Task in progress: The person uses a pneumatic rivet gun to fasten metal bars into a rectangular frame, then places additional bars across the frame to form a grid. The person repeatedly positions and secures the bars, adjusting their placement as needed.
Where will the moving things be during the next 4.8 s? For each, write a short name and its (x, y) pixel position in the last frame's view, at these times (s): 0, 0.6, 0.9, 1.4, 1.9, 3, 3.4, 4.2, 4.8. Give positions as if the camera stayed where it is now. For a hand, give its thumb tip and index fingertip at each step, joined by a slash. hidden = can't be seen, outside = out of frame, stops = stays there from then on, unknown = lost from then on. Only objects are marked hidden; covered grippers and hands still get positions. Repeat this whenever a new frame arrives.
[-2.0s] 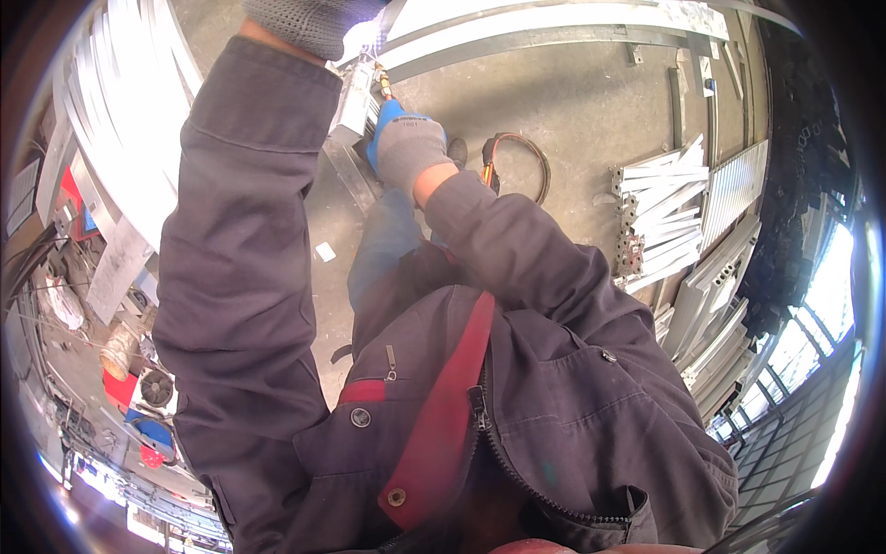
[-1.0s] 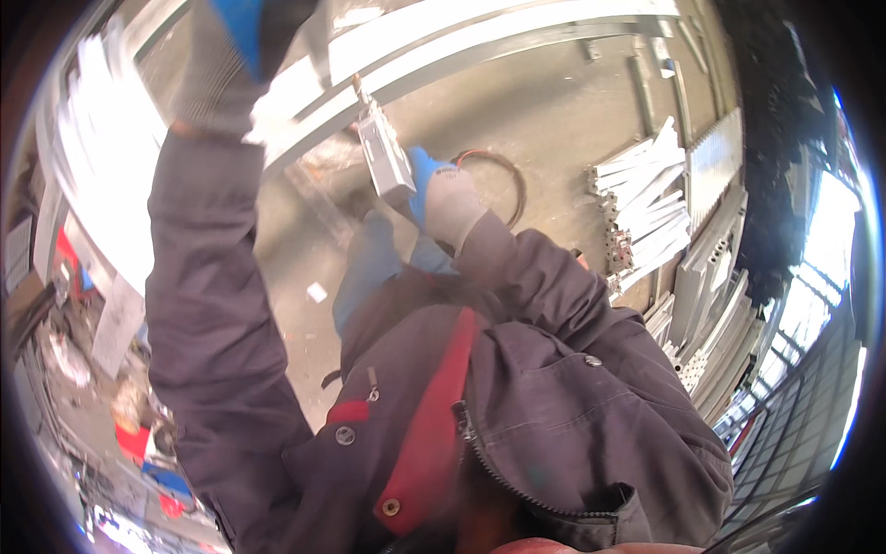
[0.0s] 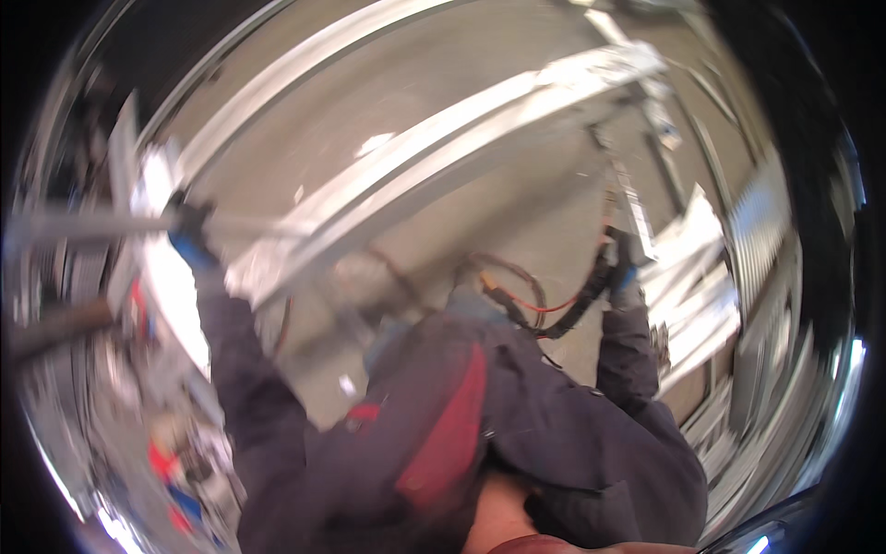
silver gun tool with hose: (627, 208) (593, 172) (556, 178) (538, 193) (637, 186) (572, 32) (564, 39) (563, 37) (556, 25)
rectangular aluminium bar frame: (256, 226) (302, 211) (269, 207) (252, 212) (413, 151) (511, 145) (486, 147) (396, 158) (397, 75)
left hand: (184, 206)/(183, 191) (209, 190)/(203, 184) (239, 181)/(234, 181) (217, 187)/(214, 182) (193, 193)/(195, 187) (163, 278)/(148, 277) unknown
right hand: (618, 236)/(608, 229) (583, 194)/(572, 201) (538, 204)/(533, 214) (515, 222)/(513, 228) (628, 201)/(615, 206) (578, 31)/(579, 38) (560, 40)/(561, 47) (559, 42)/(554, 52) (573, 25)/(558, 33)

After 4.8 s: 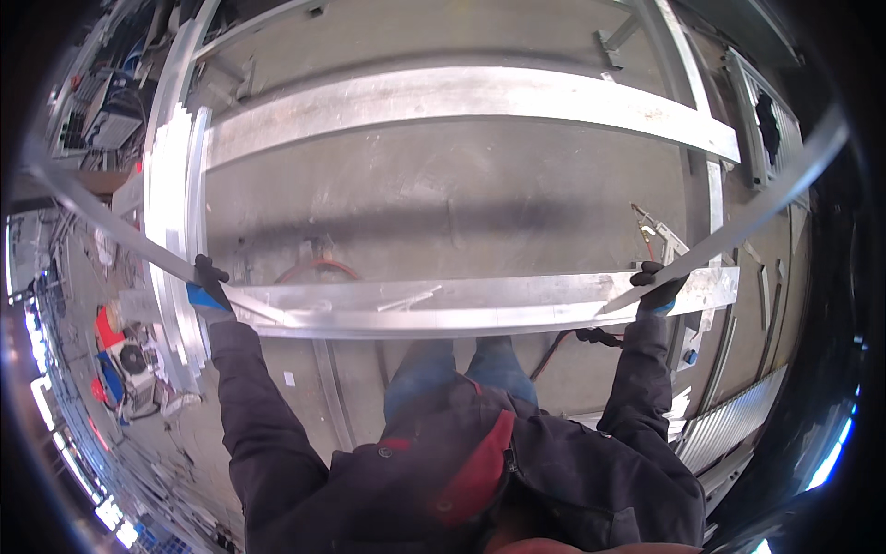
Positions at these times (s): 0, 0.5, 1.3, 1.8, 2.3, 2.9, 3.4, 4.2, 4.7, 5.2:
rectangular aluminium bar frame: (436, 256) (430, 141) (445, 166) (440, 173) (438, 190) (426, 225) (436, 237) (439, 198) stops
left hand: (201, 262)/(207, 262) (296, 150)/(294, 153) (328, 144)/(324, 143) (326, 157)/(322, 154) (278, 269)/(273, 263) (301, 370)/(310, 368) (304, 358)/(323, 352) (301, 353)/(313, 351) (309, 356)/(323, 352) (321, 350)/(335, 344)
right hand: (681, 268)/(658, 266) (613, 251)/(588, 267) (587, 247)/(575, 266) (582, 257)/(585, 264) (595, 278)/(602, 275) (600, 293)/(607, 288) (584, 298)/(596, 294) (590, 287)/(604, 280) (592, 275)/(609, 267) (590, 283)/(606, 275)

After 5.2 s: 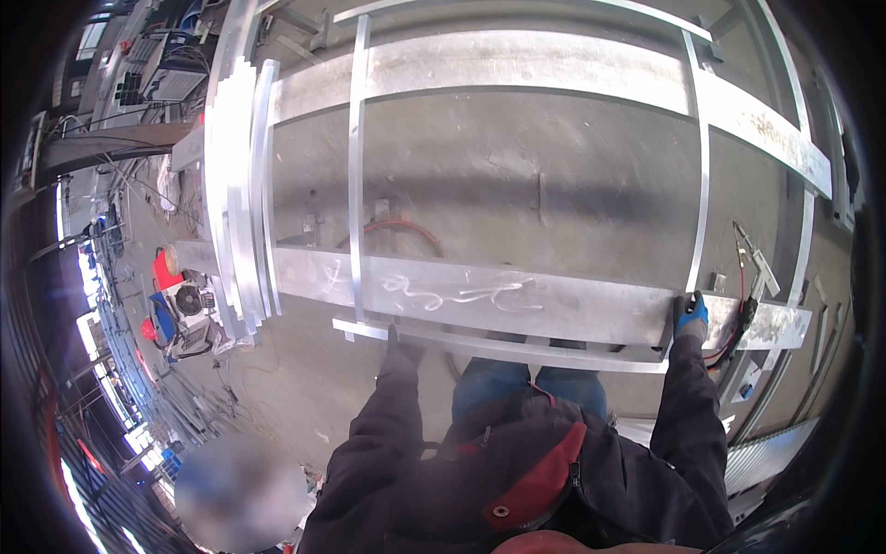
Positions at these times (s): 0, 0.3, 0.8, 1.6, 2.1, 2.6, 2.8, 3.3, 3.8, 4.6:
right hand: (680, 298)/(696, 292) (680, 297)/(696, 292) (678, 298)/(695, 290) (677, 300)/(692, 290) (678, 308)/(686, 307) (677, 307)/(691, 303) stops

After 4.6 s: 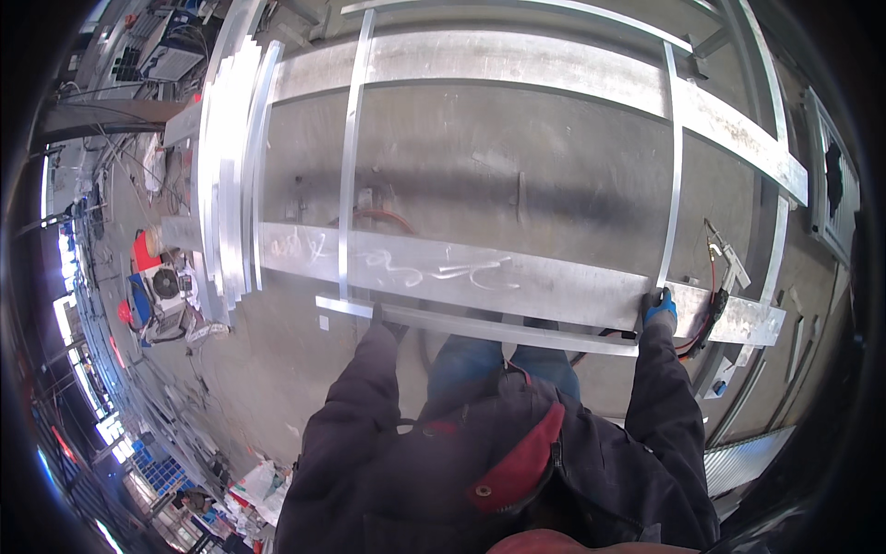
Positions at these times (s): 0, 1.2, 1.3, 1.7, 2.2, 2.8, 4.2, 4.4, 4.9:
rectangular aluminium bar frame: (512, 159) (540, 211) (547, 235) (553, 321) (528, 337) (530, 330) (548, 322) (554, 326) (557, 329)
left hand: (372, 301)/(391, 301) (319, 327)/(340, 314) (322, 340)/(344, 329) (334, 382)/(354, 377) (327, 368)/(345, 374) (318, 332)/(336, 329) (370, 81)/(363, 59) stops
right hand: (647, 295)/(666, 288) (644, 387)/(647, 387) (638, 407)/(640, 405) (614, 461)/(615, 462) (595, 468)/(594, 470) (589, 463)/(592, 463) (468, 466)/(467, 459) (469, 471)/(464, 467) (468, 471)/(462, 469)

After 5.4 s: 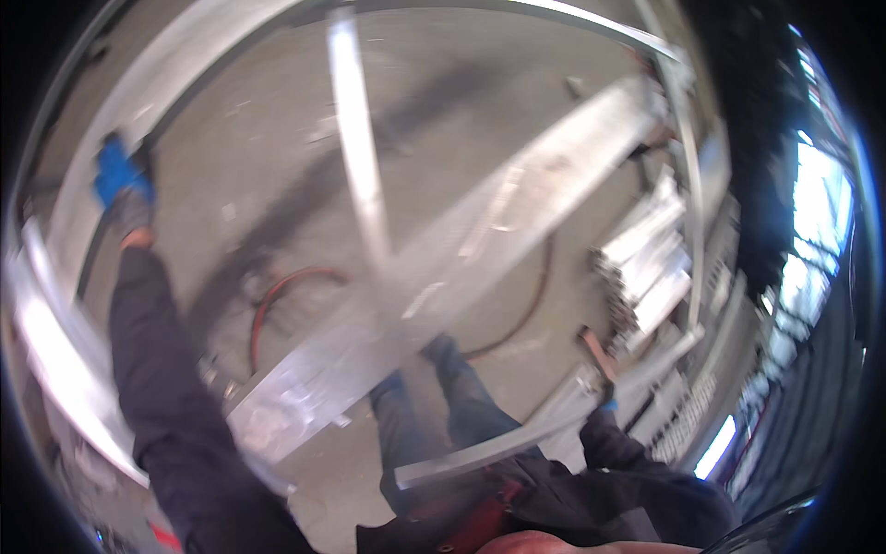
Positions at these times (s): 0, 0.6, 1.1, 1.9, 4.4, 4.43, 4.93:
rectangular aluminium bar frame: (547, 235) (525, 229) (535, 219) (521, 215) (400, 88) (397, 88) (435, 123)
left hand: (135, 148)/(113, 132) (132, 147)/(108, 132) (141, 144)/(111, 130) (142, 151)/(118, 137) (357, 419)/(345, 408) (369, 425)/(358, 413) (409, 408)/(406, 384)
right hand: (609, 379)/(597, 378) (607, 383)/(595, 386) (610, 380)/(600, 385) (620, 380)/(607, 385) (630, 112)/(633, 97) (630, 114)/(634, 100) (627, 122)/(625, 115)

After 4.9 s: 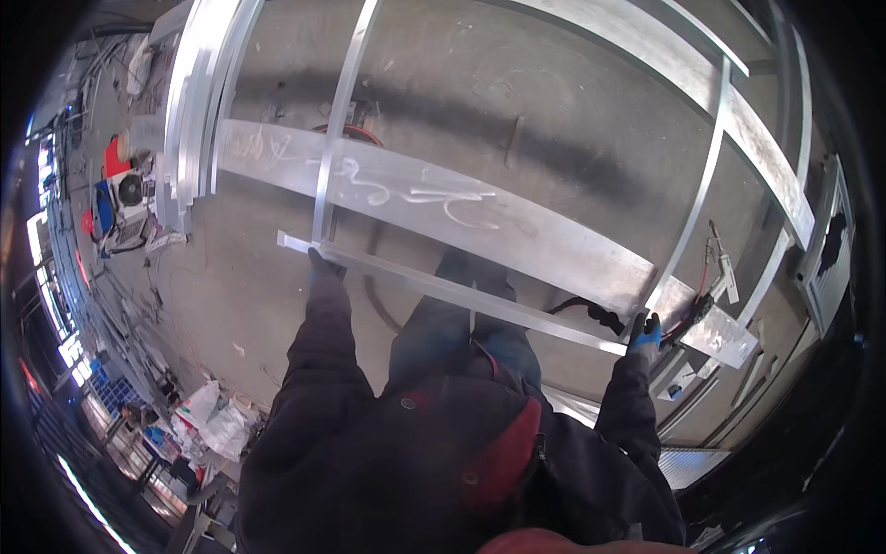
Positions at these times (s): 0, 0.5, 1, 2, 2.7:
rectangular aluminium bar frame: (512, 145) (530, 134) (535, 116) (533, 138) (529, 138)
left hand: (307, 249)/(325, 243) (322, 224)/(336, 224) (368, 276)/(373, 270) (307, 128)/(311, 125) (316, 92)/(318, 89)
right hand: (639, 312)/(647, 311) (638, 314)/(649, 308) (635, 325)/(647, 324) (647, 305)/(666, 302) (651, 300)/(667, 296)

